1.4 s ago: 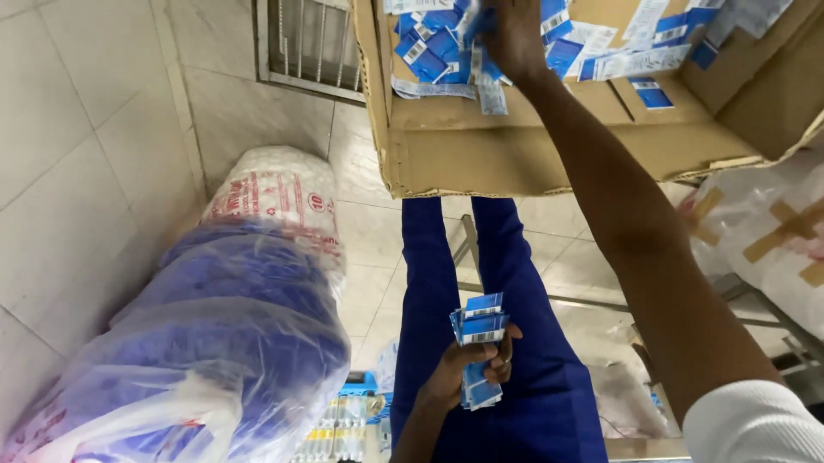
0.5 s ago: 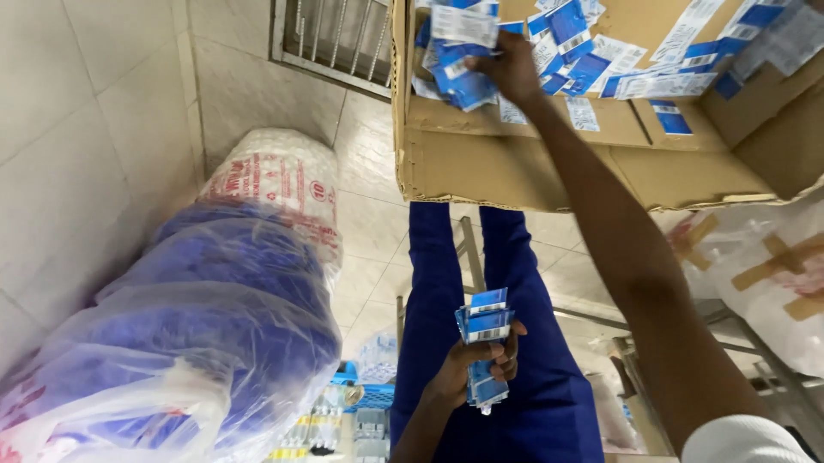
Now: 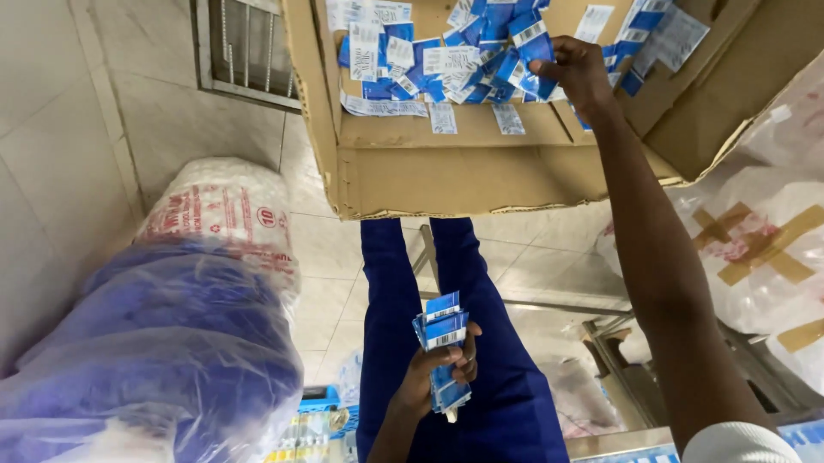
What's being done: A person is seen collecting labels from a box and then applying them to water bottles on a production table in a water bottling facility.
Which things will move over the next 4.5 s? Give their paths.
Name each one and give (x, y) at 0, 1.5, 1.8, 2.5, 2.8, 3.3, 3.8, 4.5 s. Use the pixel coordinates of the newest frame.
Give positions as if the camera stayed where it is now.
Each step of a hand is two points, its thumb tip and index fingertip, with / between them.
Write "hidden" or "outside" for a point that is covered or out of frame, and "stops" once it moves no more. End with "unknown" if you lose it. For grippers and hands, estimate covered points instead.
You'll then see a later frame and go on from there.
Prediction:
stack of blue and white labels: (444, 350) (406, 229) (409, 232) (440, 177) (417, 182) (455, 205) (443, 206) (417, 185)
left hand: (462, 353)/(479, 330) (423, 230)/(428, 211) (428, 232)/(431, 215) (473, 182)/(463, 163) (442, 176)/(441, 158) (487, 234)/(483, 171) (463, 228)/(461, 180) (445, 203)/(447, 181)

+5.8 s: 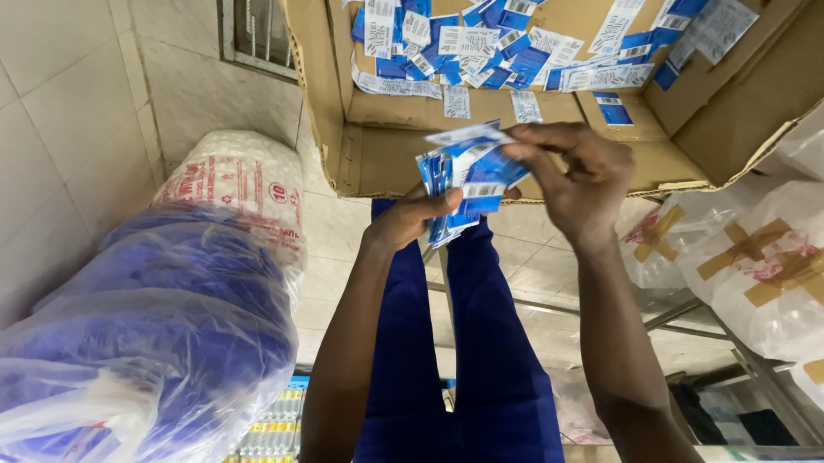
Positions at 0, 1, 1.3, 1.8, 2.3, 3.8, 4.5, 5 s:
stack of blue and white labels: (461, 183) (422, 180) (376, 191) (366, 204) (364, 203) (394, 177) (415, 138) (419, 141)
left hand: (457, 199)/(471, 169) (448, 203)/(445, 158) (395, 187)/(402, 176) (379, 199)/(389, 187) (380, 198)/(388, 187) (414, 172)/(417, 155) (422, 138)/(449, 122) (439, 156)/(431, 117)
right hand: (505, 152)/(518, 136) (445, 186)/(454, 173) (477, 105)/(476, 95) outside (498, 57)/(523, 10) (498, 64)/(504, 57) (547, 132)/(549, 111) (493, 157)/(505, 152)

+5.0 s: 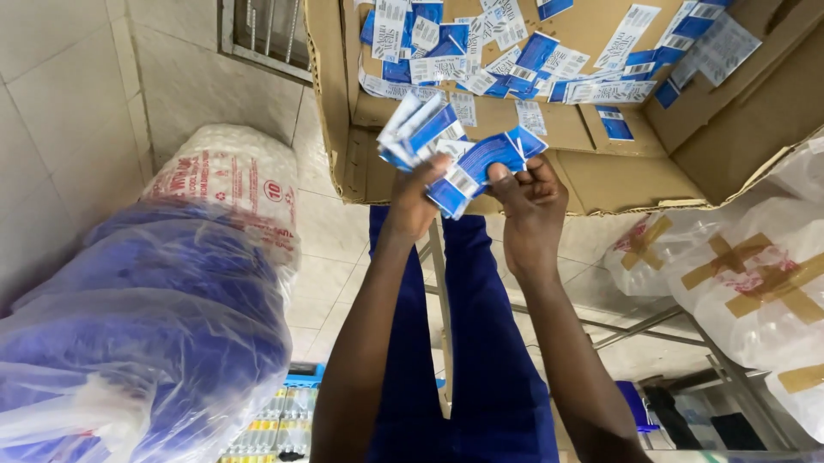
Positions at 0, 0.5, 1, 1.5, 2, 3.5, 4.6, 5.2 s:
stack of blue and white labels: (424, 145) (419, 146) (417, 146) (439, 157) (443, 166) (459, 222) (437, 252) (437, 256)
left hand: (443, 161)/(436, 122) (435, 148)/(448, 124) (430, 148)/(445, 131) (455, 163)/(465, 148) (464, 179)/(460, 134) (475, 222)/(492, 216) (450, 260)/(473, 232) (463, 261)/(479, 223)
right hand: (500, 166)/(511, 161) (481, 177)/(485, 169) (529, 162)/(530, 153) (490, 164)/(496, 135) (477, 174)/(485, 134) (466, 166)/(437, 153) (497, 97)/(499, 81) (450, 227)/(440, 204)

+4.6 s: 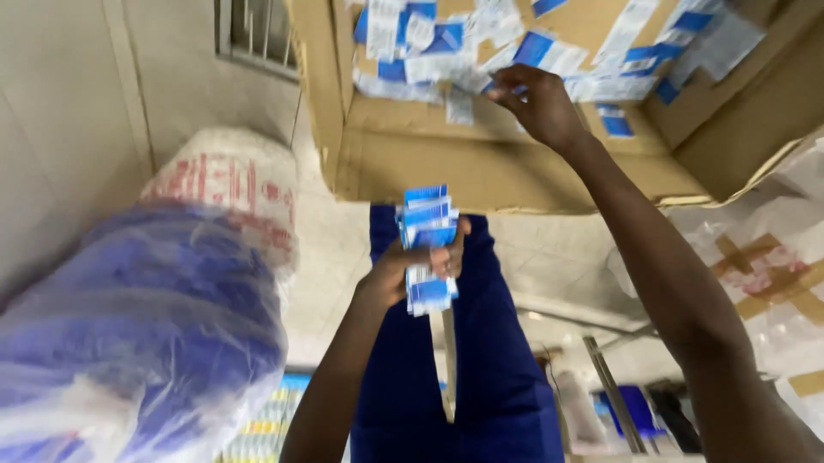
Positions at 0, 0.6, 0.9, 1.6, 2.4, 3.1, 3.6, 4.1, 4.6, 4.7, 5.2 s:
stack of blue and white labels: (429, 250) (427, 253) (421, 251) (416, 243) (403, 256) (384, 261) (384, 260) (385, 257) (383, 257) (381, 253) (375, 258)
left hand: (441, 257)/(466, 228) (455, 258)/(471, 218) (448, 267)/(461, 248) (393, 256)/(469, 213) (420, 266)/(447, 239) (399, 263)/(424, 244) (399, 260)/(422, 241) (400, 258)/(423, 237) (398, 255)/(422, 233) (397, 253)/(420, 230) (391, 255)/(412, 234)
right hand: (489, 90)/(491, 73) (440, 223)/(429, 199) (463, 230)/(453, 220) (425, 248)/(417, 244) (454, 195)/(453, 168) (413, 91)/(398, 73) (429, 99)/(408, 71) (427, 81)/(414, 73) (357, 86)/(360, 77) (354, 87)/(355, 66) (396, 69)/(394, 72)

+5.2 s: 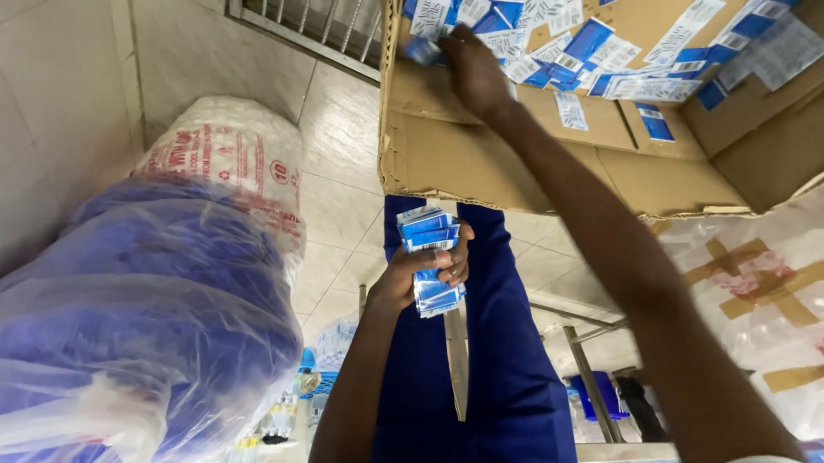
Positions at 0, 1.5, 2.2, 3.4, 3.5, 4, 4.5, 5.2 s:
stack of blue and white labels: (431, 260) (437, 213) (435, 201) (412, 230) (414, 230) (419, 230) stops
left hand: (450, 258)/(471, 237) (460, 208)/(462, 172) (445, 199)/(457, 162) (409, 227)/(421, 190) (411, 227)/(423, 189) (418, 227)/(431, 190) stops
right hand: (443, 55)/(440, 59) (517, 127)/(528, 106) (449, 254)/(457, 219) (494, 55)/(500, 27) (478, 64)/(459, 37) (459, 58)/(455, 33) (484, 60)/(475, 34) (572, 87)/(586, 58)

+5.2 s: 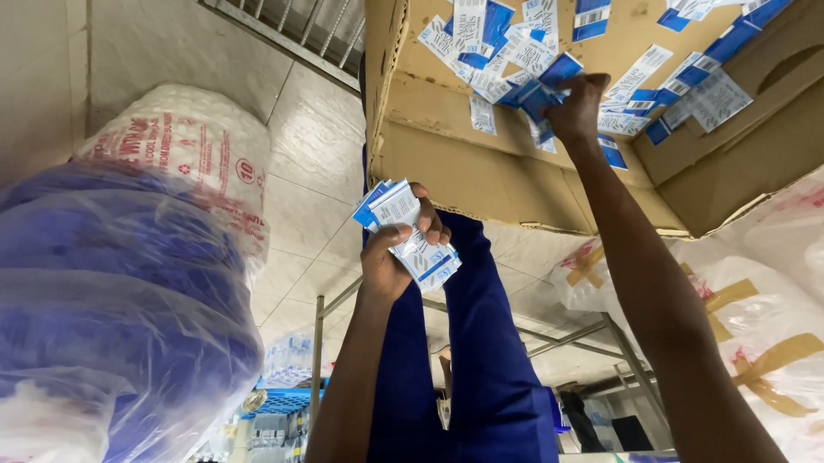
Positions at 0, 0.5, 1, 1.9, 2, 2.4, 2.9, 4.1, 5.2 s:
stack of blue and white labels: (408, 234) (422, 232) (410, 237) (453, 227) (476, 232) outside outside outside outside
left hand: (408, 232)/(422, 197) (422, 231)/(436, 196) (412, 234)/(426, 197) (466, 217)/(473, 185) (496, 221)/(497, 187) outside/(689, 420) outside outside outside
right hand: (542, 112)/(556, 87) (510, 86)/(506, 85) (503, 57)/(496, 54) (557, 128)/(583, 126) (576, 178)/(610, 173) outside/(750, 453) outside outside outside

